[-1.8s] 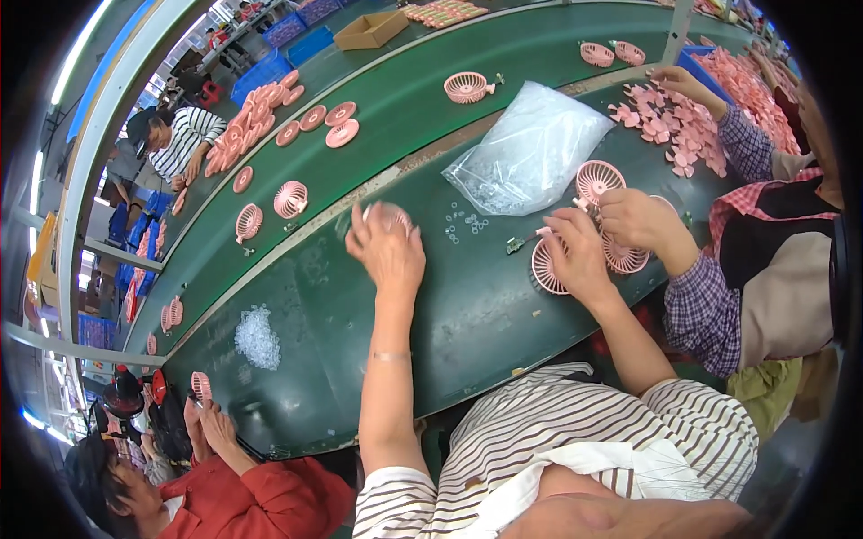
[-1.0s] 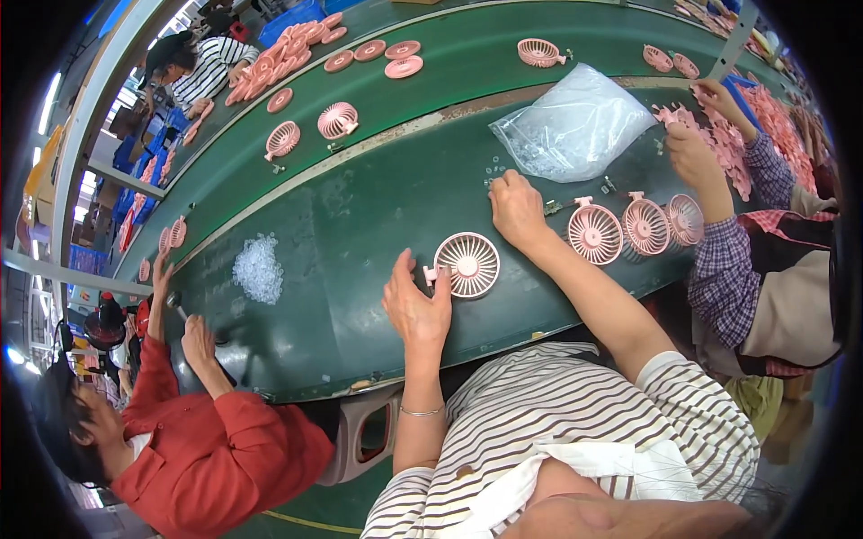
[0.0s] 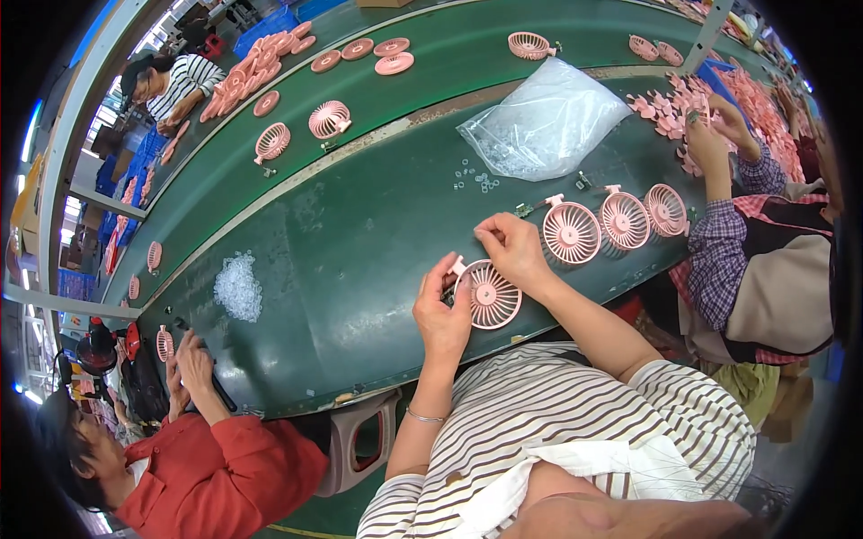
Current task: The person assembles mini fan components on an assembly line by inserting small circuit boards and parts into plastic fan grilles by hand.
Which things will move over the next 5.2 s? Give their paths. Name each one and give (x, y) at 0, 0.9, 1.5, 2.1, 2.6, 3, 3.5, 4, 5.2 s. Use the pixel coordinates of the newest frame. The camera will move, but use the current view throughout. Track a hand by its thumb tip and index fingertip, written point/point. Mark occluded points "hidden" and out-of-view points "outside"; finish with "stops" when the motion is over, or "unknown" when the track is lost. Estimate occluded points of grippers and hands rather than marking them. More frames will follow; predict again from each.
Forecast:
pink fan grille with circuit board: (488, 294) (492, 296) (478, 295) (509, 292) (632, 178) stops
pink fan grille with circuit board: (529, 46) (529, 46) (529, 46) (529, 46) (529, 46) (529, 46) (367, 192) (387, 261) (462, 276)
left hand: (466, 277)/(455, 264) (469, 276)/(460, 272) (464, 279)/(456, 280) (481, 283)/(459, 250) (408, 259)/(405, 244) (484, 222)/(481, 212) (356, 218)/(338, 230) (352, 263)/(335, 253) (457, 272)/(437, 263)
right hand: (479, 233)/(481, 231) (476, 251)/(474, 250) (471, 278)/(465, 260) (504, 257)/(493, 252) (585, 212)/(590, 197) (537, 265)/(538, 257) (539, 263)/(543, 256) (536, 255)/(539, 253) (456, 245)/(452, 246)

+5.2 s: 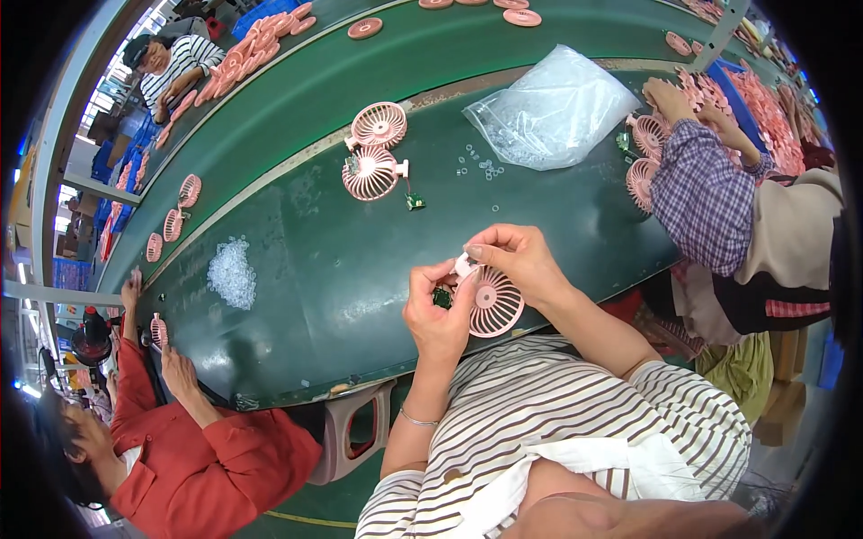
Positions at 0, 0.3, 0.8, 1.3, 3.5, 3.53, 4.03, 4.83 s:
pink fan grille with circuit board: (488, 300) (488, 301) (503, 301) (609, 198) (639, 169) stops
pink fan grille with circuit board: (369, 172) (369, 172) (369, 172) (363, 171) (485, 298) (486, 298) (488, 298) (480, 304)
left hand: (471, 277)/(450, 267) (466, 279)/(445, 267) (483, 275)/(470, 257) (386, 191)/(396, 166) (462, 267)/(455, 244) (462, 267)/(456, 245) (466, 268)/(450, 258) (459, 278)/(437, 265)
right hand: (472, 249)/(467, 248) (478, 279)/(468, 258) (495, 272)/(480, 259) (607, 189)/(611, 172) (474, 246)/(467, 236) (474, 246)/(467, 237) (475, 249)/(469, 243) (474, 274)/(459, 261)

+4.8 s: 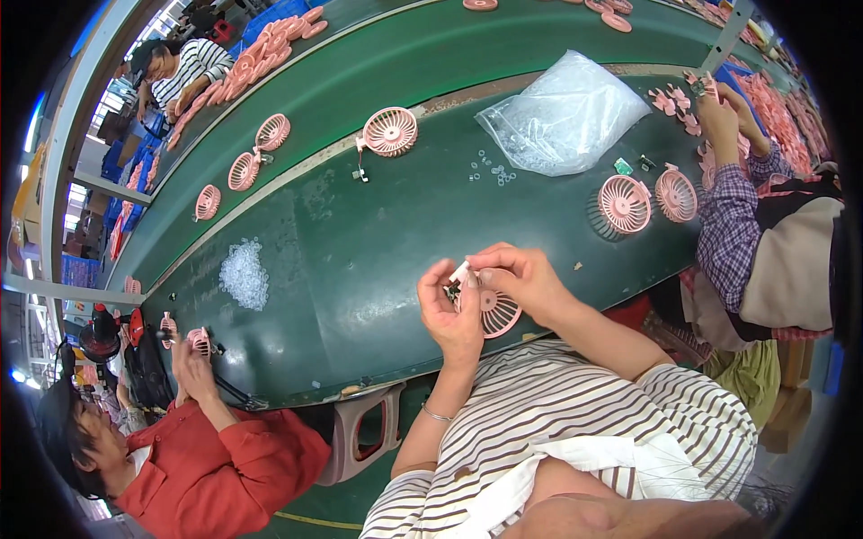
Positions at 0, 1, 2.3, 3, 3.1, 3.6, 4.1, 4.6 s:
pink fan grille with circuit board: (489, 303) (587, 200) (602, 186) stops
pink fan grille with circuit board: (390, 131) (385, 145) (482, 278) (519, 278) (521, 278) (517, 274) (517, 262) (516, 258)
left hand: (469, 278)/(447, 265) (368, 144)/(350, 139) (449, 255)/(441, 243) (505, 264)/(485, 251) (507, 260)/(487, 247) (503, 257)/(484, 245) (506, 251)/(487, 242) (506, 246)/(488, 238)
right hand: (483, 274)/(469, 261) (585, 184)/(588, 167) (498, 191)/(492, 187) (508, 240)/(503, 231) (509, 240)/(504, 230) (504, 239)/(501, 229) (506, 228)/(500, 223) (508, 232)/(500, 225)

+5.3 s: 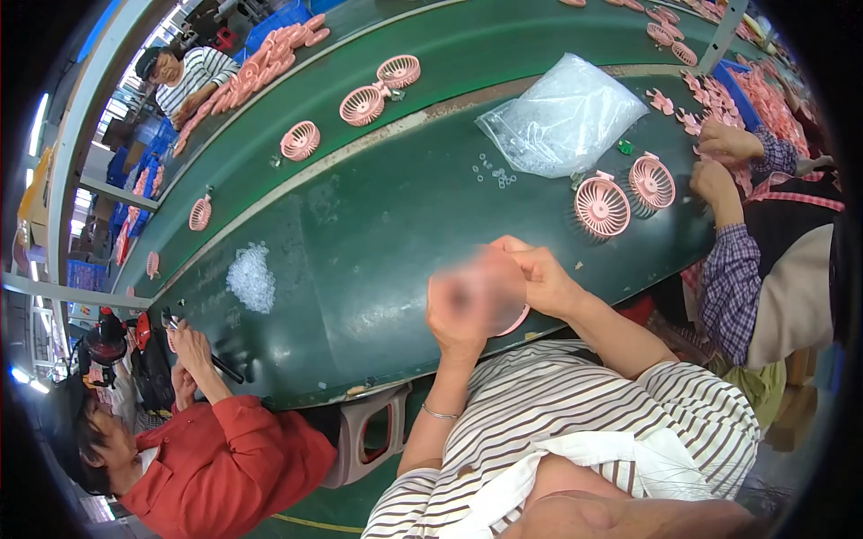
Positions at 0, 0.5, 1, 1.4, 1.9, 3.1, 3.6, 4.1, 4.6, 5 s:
pink fan grille with circuit board: (496, 300) (563, 246) (602, 217) stops
pink fan grille with circuit board: (361, 105) (361, 105) (382, 107) (366, 205) (367, 279) (505, 276) (484, 275) (506, 290) (508, 294) (507, 298)
pink fan grille with circuit board: (398, 71) (398, 71) (406, 63) (402, 141) (371, 231) stops
left hand: (483, 282)/(466, 268) (487, 186)/(480, 152) (413, 89)/(406, 81) (400, 182)/(398, 168) (375, 213)/(351, 212) (519, 268)/(524, 263) (472, 260)/(443, 228) (481, 269)/(464, 254) (489, 276)/(469, 262) (488, 285)/(462, 257)
right hand: (493, 278)/(478, 267) (566, 221)/(564, 211) (527, 211)/(523, 192) (488, 192)/(488, 187) (509, 212)/(507, 207) (538, 211)/(538, 202) (528, 213)/(525, 205) (519, 239)/(518, 233) stops

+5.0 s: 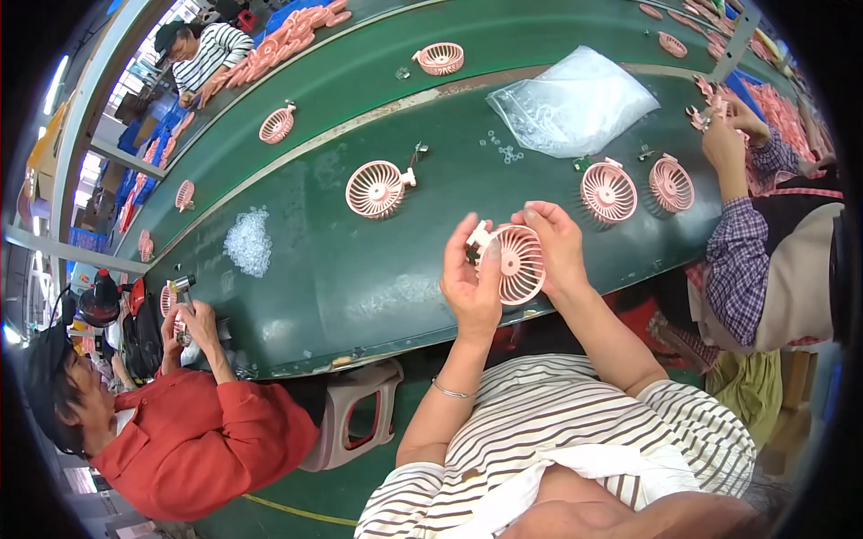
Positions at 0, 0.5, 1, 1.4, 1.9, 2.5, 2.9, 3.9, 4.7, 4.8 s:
pink fan grille with circuit board: (512, 264) (519, 284) (517, 293) (512, 293) (526, 279) (667, 210) (660, 199) stops
pink fan grille with circuit board: (441, 58) (441, 58) (441, 58) (441, 58) (441, 58) (441, 58) (502, 22) (521, 263) stops
left hand: (495, 247)/(470, 219) (510, 265)/(492, 244) (506, 269)/(490, 251) (496, 268)/(480, 242) (504, 252)/(492, 233) (494, 67)/(504, 41) (468, 73)/(470, 69) (490, 241)/(476, 221) (501, 241)/(479, 230) (501, 240)/(478, 233)
right hand: (529, 211)/(525, 208) (518, 231)/(515, 221) (517, 243)/(510, 238) (512, 274)/(500, 251) (526, 253)/(512, 228) (664, 202)/(675, 183) (541, 173)/(538, 164) (502, 209)/(499, 208) (501, 216)/(496, 216) (500, 217)/(496, 216)

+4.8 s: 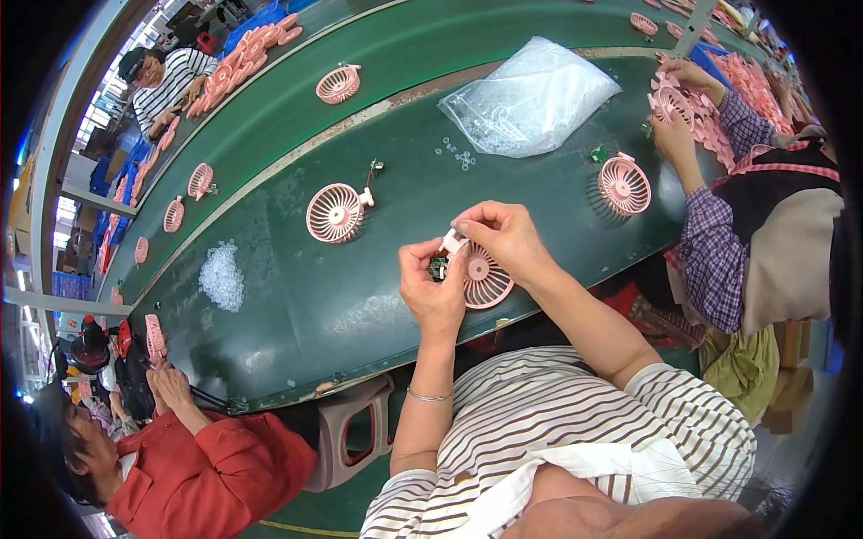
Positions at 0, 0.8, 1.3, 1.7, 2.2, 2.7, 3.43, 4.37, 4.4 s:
pink fan grille with circuit board: (481, 275) (480, 279) (472, 274) (478, 271) (507, 248) (621, 171) stops
pink fan grille with circuit board: (338, 85) (338, 85) (338, 85) (338, 85) (338, 85) (405, 46) (399, 259) (465, 295) (465, 294)
left hand: (463, 248)/(439, 243) (463, 251)/(440, 246) (455, 249)/(435, 240) (460, 246)/(442, 227) (480, 226)/(461, 205) (401, 75)/(399, 71) (425, 240)/(400, 212) (443, 259)/(432, 240) (444, 259)/(432, 242)
right hand: (460, 225)/(456, 224) (459, 228)/(458, 229) (464, 244)/(453, 231) (473, 233)/(459, 218) (501, 211)/(491, 194) (519, 188)/(514, 171) (446, 155)/(444, 150) (451, 231)/(445, 230) (452, 230)/(445, 229)

